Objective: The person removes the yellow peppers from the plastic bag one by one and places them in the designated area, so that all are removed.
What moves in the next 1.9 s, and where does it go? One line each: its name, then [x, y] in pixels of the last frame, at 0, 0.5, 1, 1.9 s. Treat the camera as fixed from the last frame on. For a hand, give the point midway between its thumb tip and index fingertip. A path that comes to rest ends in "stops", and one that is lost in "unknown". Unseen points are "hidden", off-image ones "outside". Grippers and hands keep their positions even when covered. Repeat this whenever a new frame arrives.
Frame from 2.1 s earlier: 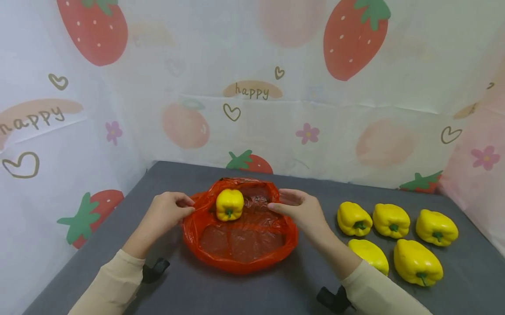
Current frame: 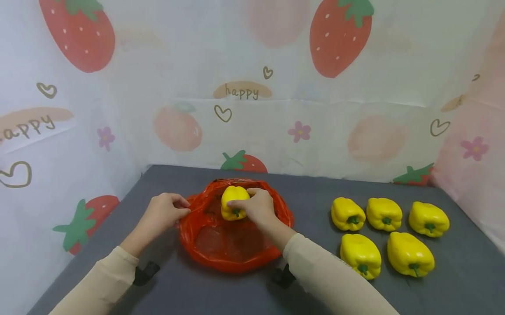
yellow bell pepper: [234, 203] [247, 205] [262, 205] [297, 205]
right hand: [234, 193] [247, 196] [261, 194] [297, 193]

